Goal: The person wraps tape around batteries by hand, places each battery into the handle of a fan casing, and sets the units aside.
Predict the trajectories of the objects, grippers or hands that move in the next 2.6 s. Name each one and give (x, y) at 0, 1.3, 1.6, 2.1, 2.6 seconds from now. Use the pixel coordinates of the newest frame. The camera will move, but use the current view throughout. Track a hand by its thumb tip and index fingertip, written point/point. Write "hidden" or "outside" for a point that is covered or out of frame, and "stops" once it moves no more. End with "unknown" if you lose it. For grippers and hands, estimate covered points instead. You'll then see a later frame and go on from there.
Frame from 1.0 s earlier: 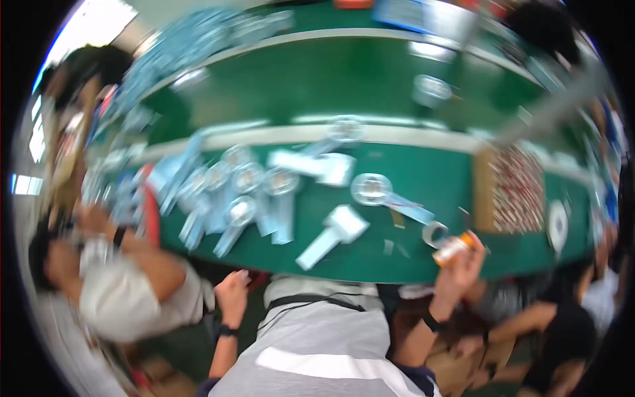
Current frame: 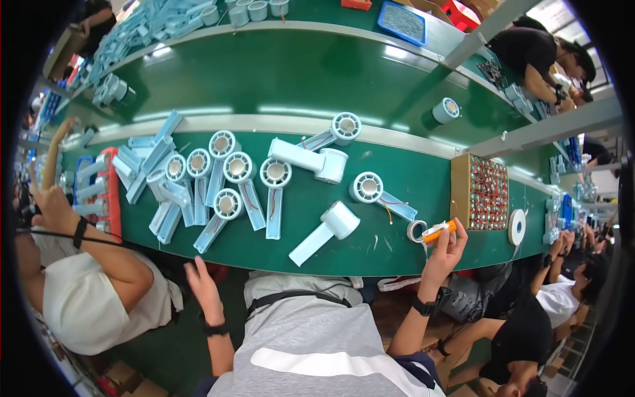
orange battery: (439, 231) (417, 218) (410, 208) (403, 212) (396, 215)
left hand: (194, 260)/(199, 254) (387, 207)/(388, 201) (390, 202)/(392, 195) (394, 201)/(394, 192) (388, 208)/(383, 198)
right hand: (446, 230)/(454, 218) (415, 223)/(421, 213) (402, 217)/(397, 208) (399, 216)/(393, 206) (397, 220)/(400, 211)

